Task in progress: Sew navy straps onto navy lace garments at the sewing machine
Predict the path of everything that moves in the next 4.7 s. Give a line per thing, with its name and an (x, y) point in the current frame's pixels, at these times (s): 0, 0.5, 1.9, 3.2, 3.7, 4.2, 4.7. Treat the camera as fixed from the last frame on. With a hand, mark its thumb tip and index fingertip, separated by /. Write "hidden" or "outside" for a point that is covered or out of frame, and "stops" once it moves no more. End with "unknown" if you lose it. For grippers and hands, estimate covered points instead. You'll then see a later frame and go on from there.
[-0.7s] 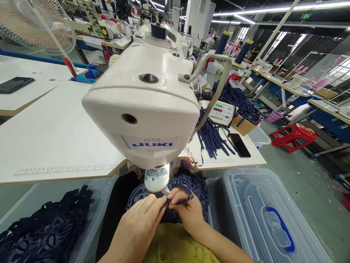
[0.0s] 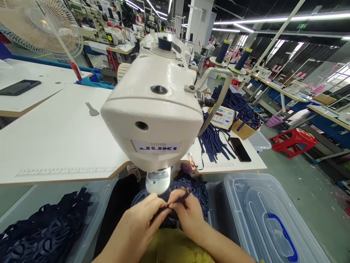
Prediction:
navy lace garment: (167, 205) (166, 208) (157, 199) (157, 208) (144, 211) (120, 208) (103, 206)
navy strap with slider: (180, 197) (169, 172) hidden (172, 180) (194, 213) hidden hidden
left hand: (167, 210)/(167, 214) (155, 202)/(165, 189) (160, 190)/(166, 177) (152, 192)/(139, 178) unknown
right hand: (170, 201)/(169, 205) (164, 180)/(166, 175) (167, 161)/(162, 162) (171, 164)/(168, 167) (195, 230)/(196, 227) (182, 187)/(181, 186) (187, 192)/(186, 190)

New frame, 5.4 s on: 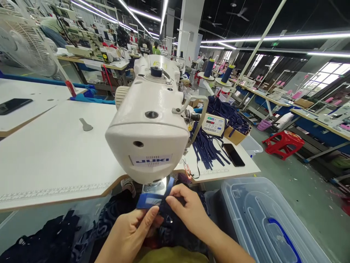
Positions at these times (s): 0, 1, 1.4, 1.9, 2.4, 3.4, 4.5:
navy lace garment: (172, 223) (167, 220) (167, 219) (165, 219) (163, 221) (153, 215) (166, 212)
navy strap with slider: (168, 188) (162, 187) (161, 187) (160, 188) (161, 188) (145, 215) (149, 220)
right hand: (169, 199)/(170, 201) (166, 182)/(159, 178) (166, 181)/(160, 183) (166, 180)/(162, 186) (168, 183)/(166, 178) (161, 188)/(160, 198) (166, 179)/(166, 180)

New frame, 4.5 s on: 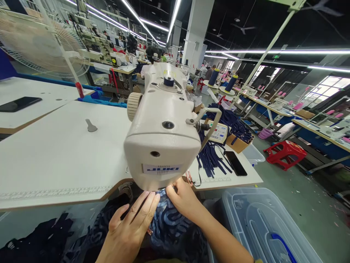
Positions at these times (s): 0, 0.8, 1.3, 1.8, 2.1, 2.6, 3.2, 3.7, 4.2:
navy lace garment: (167, 221) (166, 219) (166, 218) (168, 227) (168, 230) (170, 226) (172, 223) stops
navy strap with slider: hidden (200, 150) (194, 174) (182, 175) (182, 180) (177, 180) (168, 189) hidden hidden
right hand: (167, 186)/(167, 187) (195, 155)/(196, 154) (198, 162)/(198, 168) (175, 177)/(172, 181) (169, 191)/(169, 185) (166, 191)/(167, 185) (168, 185)/(168, 183) (167, 183)/(165, 188) (164, 180)/(159, 184)

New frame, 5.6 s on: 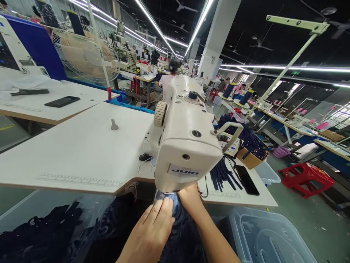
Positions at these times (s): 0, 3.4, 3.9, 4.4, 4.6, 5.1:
navy lace garment: (178, 226) (175, 243) (176, 245) (177, 246) (175, 245) (173, 245)
navy strap with slider: hidden (169, 220) (171, 223) (175, 230) (175, 229) (171, 225)
left hand: (170, 217)/(176, 202) (167, 227)/(164, 218) unknown
right hand: (176, 183)/(169, 182) (170, 225)/(167, 221) (175, 231)/(170, 225) (179, 225)/(177, 224) (174, 226)/(173, 226) (176, 236)/(172, 234)

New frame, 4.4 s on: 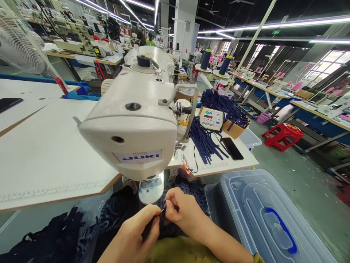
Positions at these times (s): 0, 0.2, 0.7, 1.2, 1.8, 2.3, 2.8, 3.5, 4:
navy strap with slider: (164, 210) (162, 210) (157, 208) (160, 205) (171, 192) (180, 197) (182, 198) (167, 187) (167, 195)
left hand: (159, 219)/(161, 222) (158, 223)/(160, 229) (153, 216)/(151, 217) (153, 214)/(153, 208) (166, 216)/(162, 214) (161, 216)/(164, 214) (157, 223)/(163, 219) (160, 211)/(154, 213) (157, 214)/(145, 224)
right hand: (167, 205)/(165, 205) (162, 207)/(161, 207) (161, 217)/(158, 216) (173, 200)/(170, 194) (174, 198)/(165, 206) (164, 213)/(169, 208) (166, 212)/(168, 213) (163, 199)/(168, 201) (161, 209)/(163, 206)

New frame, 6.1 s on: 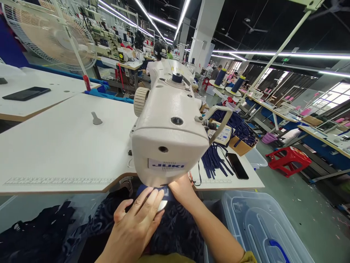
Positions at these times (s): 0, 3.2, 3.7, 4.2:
navy lace garment: (172, 226) (174, 224) (167, 226) (155, 232)
left hand: (159, 211)/(166, 198) (162, 227)/(166, 217) (163, 229)/(164, 222) (146, 213)/(146, 205)
right hand: (166, 175)/(161, 176) (170, 195)/(170, 203) (171, 204)/(168, 209) (163, 212)/(155, 207)

